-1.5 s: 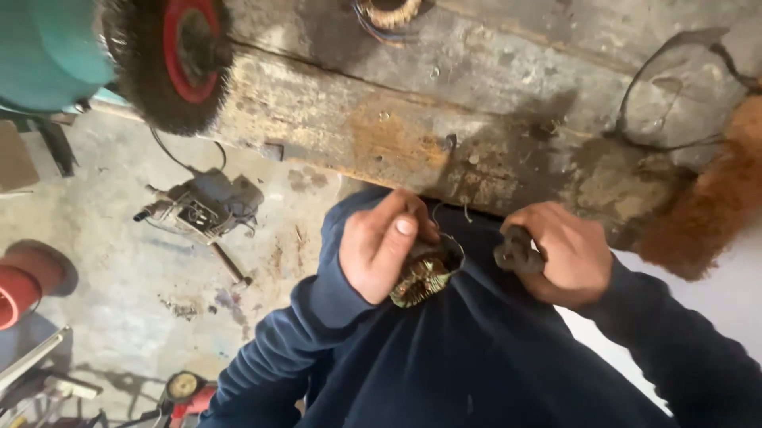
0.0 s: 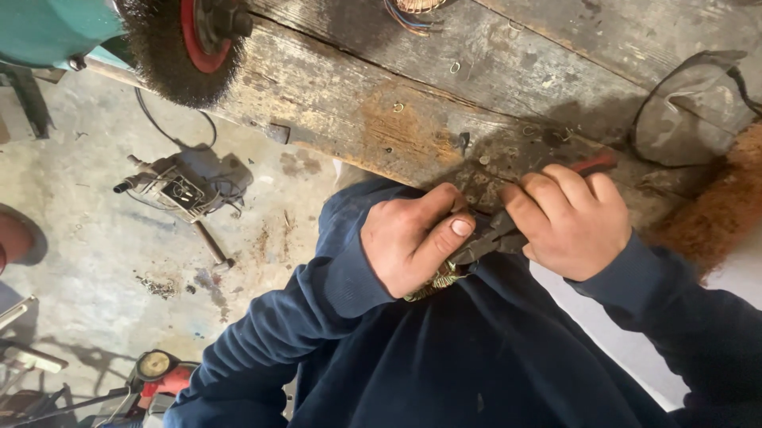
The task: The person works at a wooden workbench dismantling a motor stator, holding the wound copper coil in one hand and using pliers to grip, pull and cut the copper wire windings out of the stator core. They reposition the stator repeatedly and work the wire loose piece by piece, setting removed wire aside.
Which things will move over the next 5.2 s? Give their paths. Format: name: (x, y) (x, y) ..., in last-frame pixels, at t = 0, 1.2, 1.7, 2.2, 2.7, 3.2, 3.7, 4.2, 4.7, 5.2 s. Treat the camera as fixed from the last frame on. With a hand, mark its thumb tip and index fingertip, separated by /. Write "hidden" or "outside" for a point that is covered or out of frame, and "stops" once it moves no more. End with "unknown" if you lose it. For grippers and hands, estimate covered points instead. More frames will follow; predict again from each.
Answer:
motor stator with copper windings: (433, 276) (430, 278) (426, 280) (430, 278) (426, 288) (422, 283) (412, 261) (416, 271) (423, 278) (421, 281)
red and black handled pliers: (524, 219) (511, 204) (501, 227) (547, 230) (526, 177) stops
left hand: (470, 226)/(454, 225) (477, 228)/(456, 226) (464, 213)/(455, 218) (450, 186)/(464, 203) (462, 234)/(458, 231) (439, 218)/(437, 214) (399, 183)/(415, 206) (401, 224)/(411, 208) (408, 245)/(426, 215) (416, 238)/(434, 206)
right hand: (526, 225)/(508, 188) (510, 203)/(494, 178) (484, 209)/(502, 194) (514, 210)/(545, 205) (522, 181)/(529, 149) (458, 268)/(457, 247) (427, 305)/(433, 293) (469, 233)/(459, 217) (460, 246)/(456, 242) (454, 248)/(436, 245)

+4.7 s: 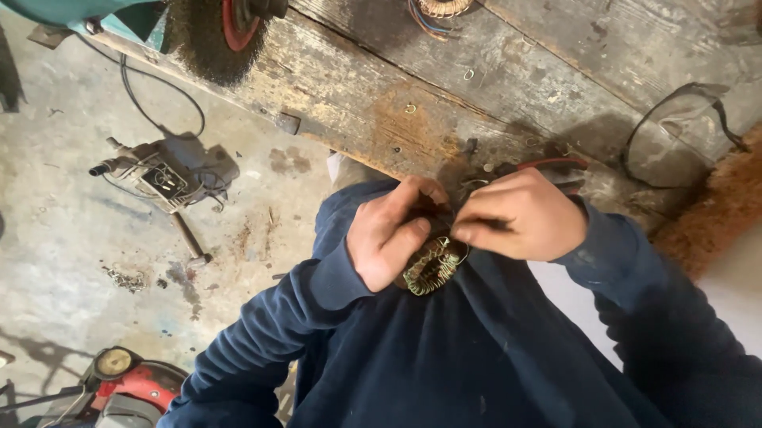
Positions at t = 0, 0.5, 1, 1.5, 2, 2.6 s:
left hand: (419, 229)/(438, 200) (427, 222)/(446, 193) (421, 215)/(447, 177) (431, 224)/(452, 189) (428, 229)/(452, 148) (418, 224)/(445, 185)
right hand: (465, 236)/(461, 232) (461, 235)/(445, 231) (470, 231)/(450, 227) (453, 236)/(444, 225) (441, 221)/(440, 210) (453, 246)/(454, 227)

